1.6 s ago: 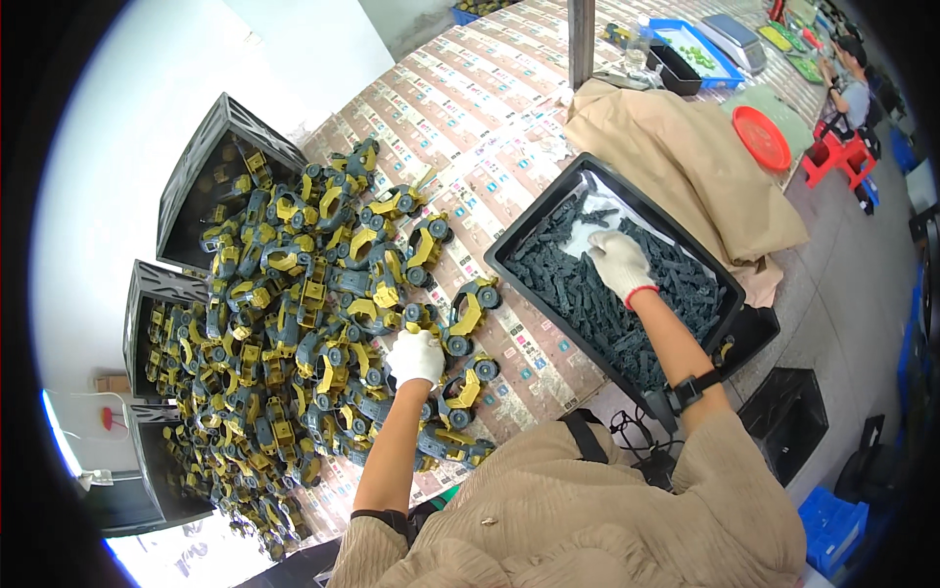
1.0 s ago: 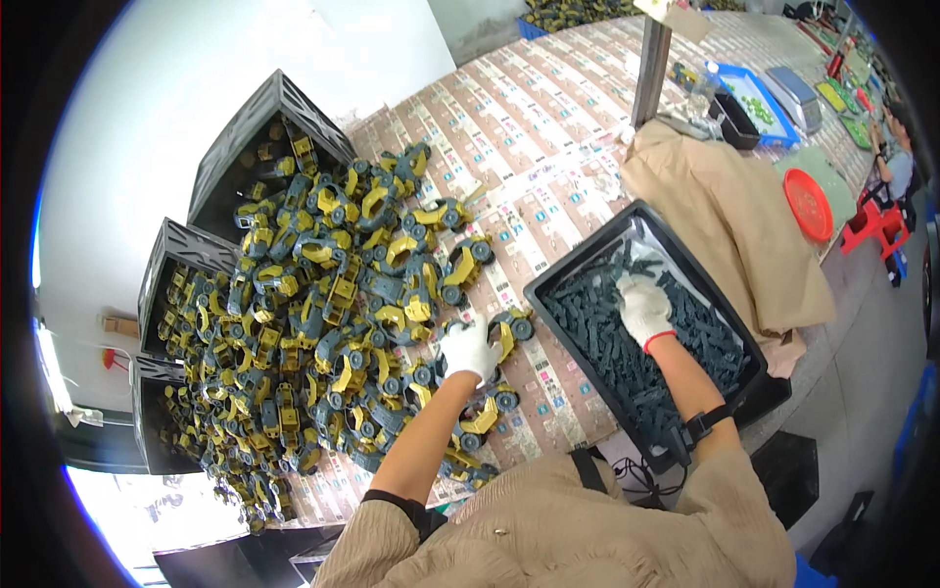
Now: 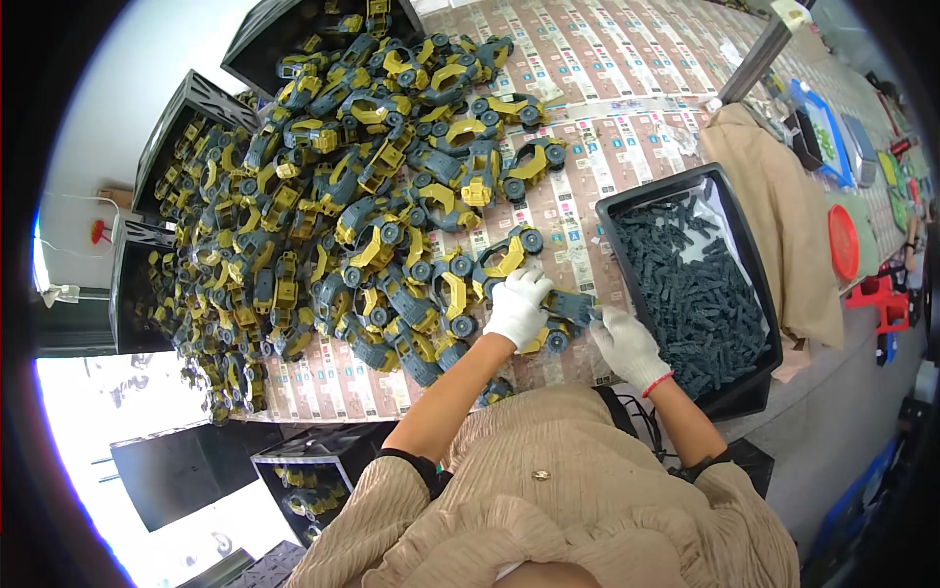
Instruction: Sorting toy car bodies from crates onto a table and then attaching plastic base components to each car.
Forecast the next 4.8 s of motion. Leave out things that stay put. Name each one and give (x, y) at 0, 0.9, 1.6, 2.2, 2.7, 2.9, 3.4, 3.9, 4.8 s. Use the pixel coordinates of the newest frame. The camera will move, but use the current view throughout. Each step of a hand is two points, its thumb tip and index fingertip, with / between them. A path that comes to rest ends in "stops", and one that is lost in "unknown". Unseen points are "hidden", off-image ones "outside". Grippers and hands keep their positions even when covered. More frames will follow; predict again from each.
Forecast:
yellow and grey toy car: (561, 304) (577, 311) (580, 301) (576, 203) (578, 158) (565, 153) (685, 135) stops
yellow and grey toy car: (532, 166) (532, 166) (532, 166) (532, 166) (532, 166) (532, 166) (528, 159) (557, 193) (563, 203)
left hand: (538, 309)/(551, 283) (576, 296)/(575, 292) (571, 294)/(573, 282) (508, 292)/(508, 283) (518, 280)/(514, 256) (514, 291)/(503, 273) (520, 156)/(518, 139) (551, 207)/(552, 178) (566, 214)/(564, 191)
right hand: (595, 323)/(597, 312) (598, 316)/(599, 315) (592, 310)/(603, 311) (575, 220)/(570, 220) (562, 204)/(560, 177) (564, 173)/(557, 158) (647, 156)/(650, 152) (652, 238)/(659, 240) (579, 196)/(590, 202)

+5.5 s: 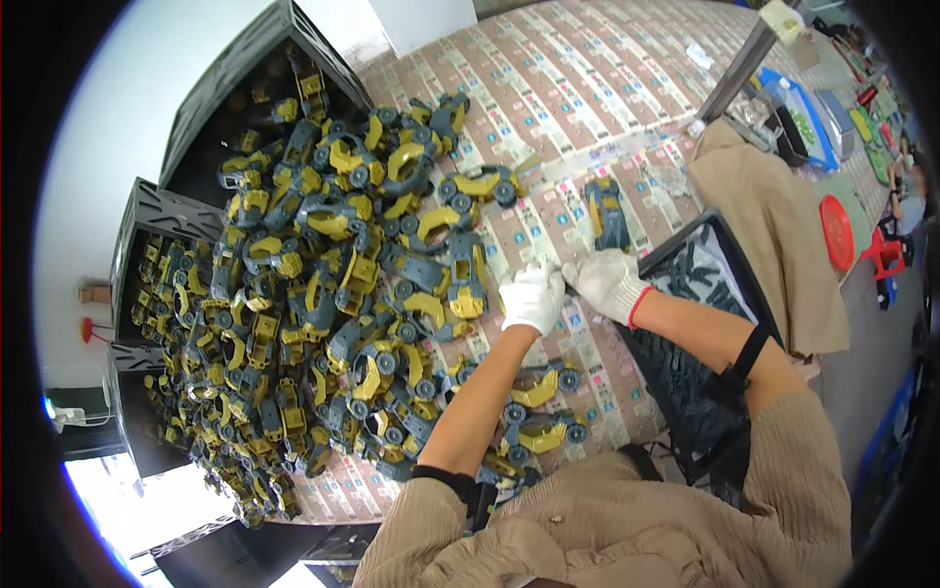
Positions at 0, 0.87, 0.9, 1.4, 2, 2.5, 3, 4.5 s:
yellow and grey toy car: (562, 279) (644, 186) stops
yellow and grey toy car: (482, 187) (532, 232) (535, 237) (559, 258) (566, 275) (563, 276) (569, 278) (621, 197)
yellow and grey toy car: (467, 275) (467, 275) (467, 275) (467, 275) (467, 275) (467, 275) (467, 275) (537, 311)
small dark grey plastic part: hidden hidden hidden hidden (606, 250) (588, 259) (585, 271) hidden
left hand: (556, 276)/(554, 269) (548, 259)/(536, 251) (547, 266)/(538, 258) (551, 270)/(566, 246) (561, 289)/(567, 252) (563, 290)/(564, 249) (569, 280)/(566, 257) (528, 337)/(523, 299)
right hand: (586, 274)/(585, 273) (679, 235)/(684, 224) (684, 247)/(688, 239) (675, 304)/(681, 300) (592, 265)/(593, 259) (579, 268)/(588, 264) (588, 271)/(598, 266) (679, 295)/(681, 287)

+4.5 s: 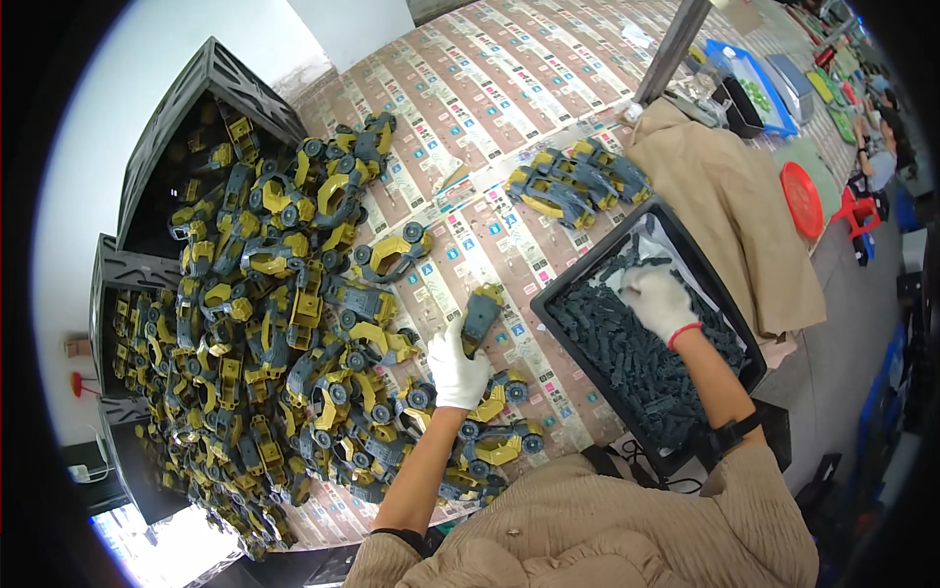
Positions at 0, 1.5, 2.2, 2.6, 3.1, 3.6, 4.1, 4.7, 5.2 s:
yellow and grey toy car: (476, 323) (475, 325) (476, 325) (479, 318) (521, 205) stops
yellow and grey toy car: (391, 253) (391, 253) (391, 253) (391, 253) (396, 255) (459, 299) (473, 301) (471, 342) (473, 340)
small dark grey plastic part: hidden hidden hidden hidden hidden hidden hidden (507, 311) (491, 325)
left hand: (472, 351)/(460, 314) (473, 343)/(470, 311) (474, 325)/(475, 310) (473, 317)/(472, 303) (397, 277)/(392, 274) (442, 294)/(450, 299) (472, 309)/(478, 281) (485, 346)/(480, 314) (486, 342)/(479, 310)
right hand: (624, 288)/(626, 279) (493, 308)/(497, 309) (498, 317)/(495, 316) (497, 312)/(501, 309) (567, 225)/(570, 219) (620, 232)/(623, 228) (638, 289)/(637, 276) (487, 326)/(492, 323) (494, 316)/(496, 322)

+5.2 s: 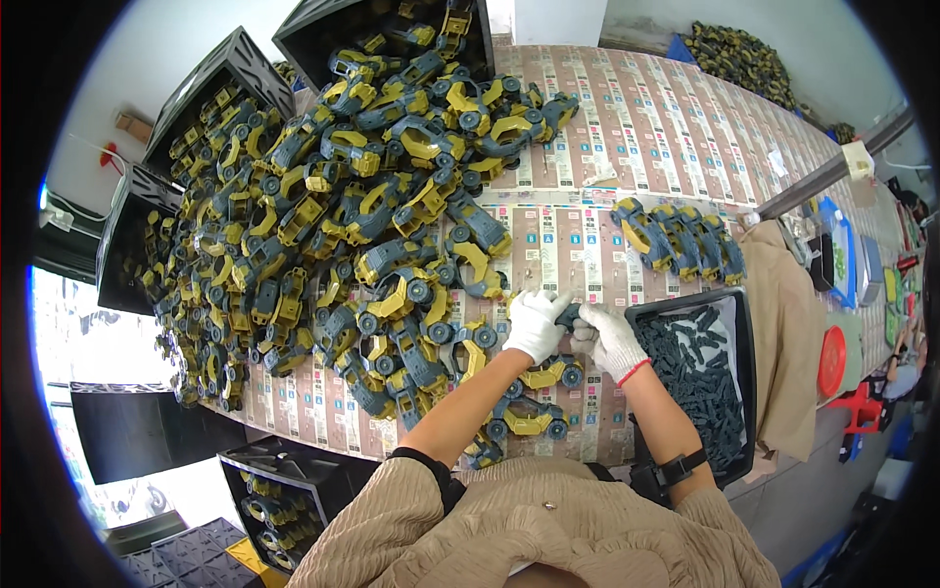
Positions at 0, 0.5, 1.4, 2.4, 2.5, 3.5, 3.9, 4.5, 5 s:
yellow and grey toy car: (562, 313) (562, 315) (571, 315) (563, 311) (563, 311) (560, 312) (561, 314) (628, 248) (624, 243)
yellow and grey toy car: (479, 223) (479, 223) (479, 223) (479, 223) (479, 223) (479, 223) (479, 223) (484, 230) (565, 310)
left hand: (559, 325)/(572, 294) (561, 326)/(572, 295) (570, 313)/(579, 307) (565, 300)/(567, 301) (564, 301)/(564, 304) (557, 299)/(555, 304) (555, 301)/(551, 303) (473, 237)/(494, 214) (553, 317)/(562, 305)
right hand: (585, 305)/(582, 311) (586, 302)/(583, 309) (593, 329)/(592, 328) (579, 320)/(581, 317) (579, 320)/(581, 317) (577, 319)/(579, 316) (579, 318)/(582, 316) (651, 272)/(657, 268) (677, 336)/(677, 330)

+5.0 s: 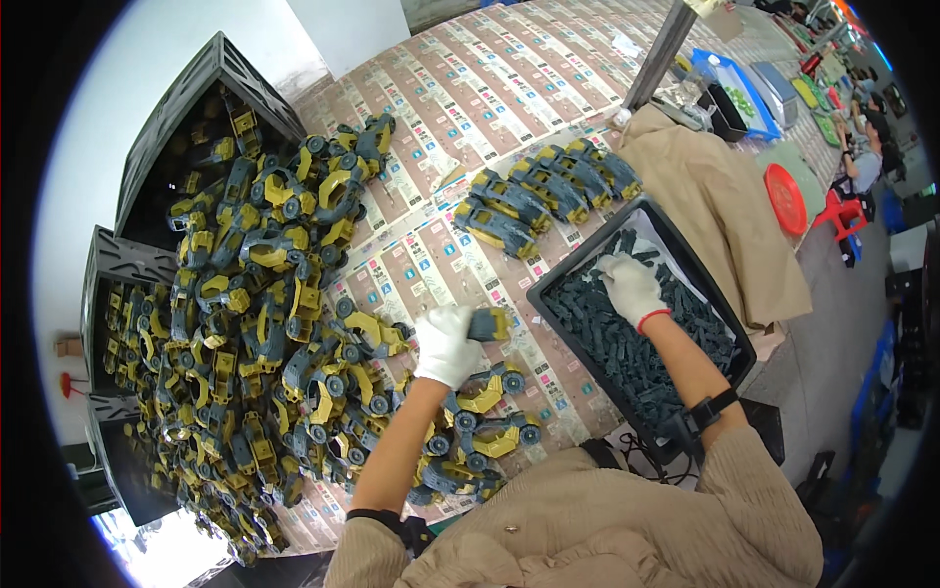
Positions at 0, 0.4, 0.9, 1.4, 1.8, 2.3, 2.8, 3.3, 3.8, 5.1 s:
yellow and grey toy car: (473, 325) (472, 331) (482, 327) (488, 327) (484, 326) (480, 257) (467, 248) stops
yellow and grey toy car: (370, 328) (370, 328) (370, 328) (370, 328) (370, 328) (371, 323) (411, 322) (462, 339) (462, 343) (454, 348)
small dark grey plastic part: hidden (611, 254) (505, 313) (498, 319) hidden hidden hidden hidden hidden hidden
left hand: (469, 335)/(471, 319) (473, 344)/(470, 310) (479, 340)/(479, 312) (483, 330)/(482, 313) (475, 323)/(481, 313) (404, 327)/(399, 321) (417, 349)/(404, 344) (463, 354)/(453, 325) (467, 357)/(460, 326) (460, 358)/(446, 330)
right hand: (605, 278)/(603, 271) (602, 265)/(604, 247) (500, 329)/(499, 327) (517, 321)/(514, 317) (504, 324)/(505, 321) (514, 273)/(518, 273) (657, 272)/(654, 267) (647, 276)/(643, 270) (648, 272)/(641, 259) (643, 273)/(640, 259)

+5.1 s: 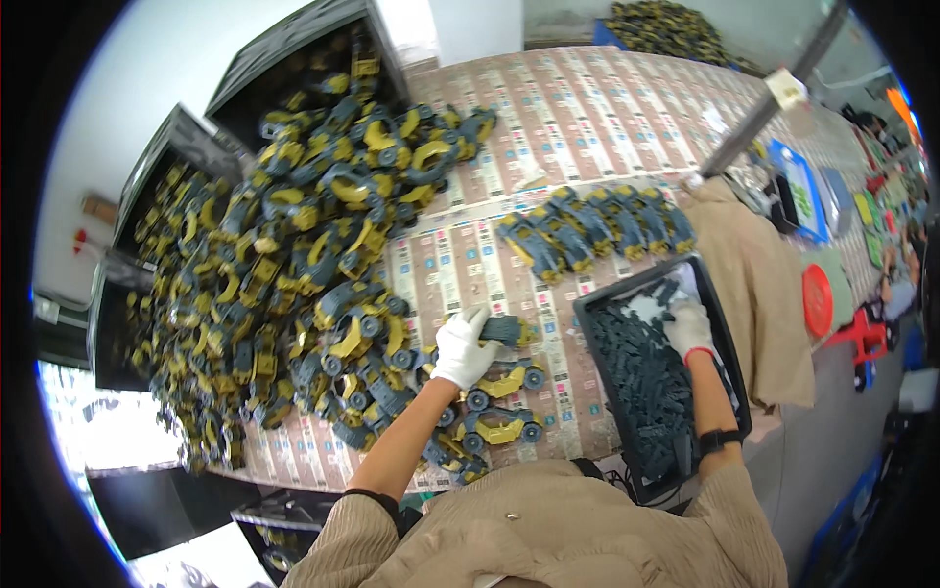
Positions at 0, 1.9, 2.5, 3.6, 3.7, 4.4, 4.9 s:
yellow and grey toy car: (491, 329) (529, 368) (660, 534) hidden hidden hidden hidden
yellow and grey toy car: (505, 384) (505, 384) (505, 384) (505, 384) (505, 384) (504, 369) (500, 336)
small dark grey plastic part: hidden hidden (676, 542) (642, 488) (639, 488) (565, 476) (555, 455)
left hand: (491, 342)/(489, 311) (505, 389)/(511, 382) (616, 539)/(640, 529) (525, 514)/(512, 508) (527, 513)/(515, 506) (495, 373)/(495, 331) (512, 346)/(495, 340)
right hand: (673, 324)/(673, 310) (568, 373)/(573, 346) (662, 539)/(655, 533) (639, 491)/(633, 488) (636, 492)/(630, 489) (554, 485)/(559, 486) (547, 464)/(553, 451)

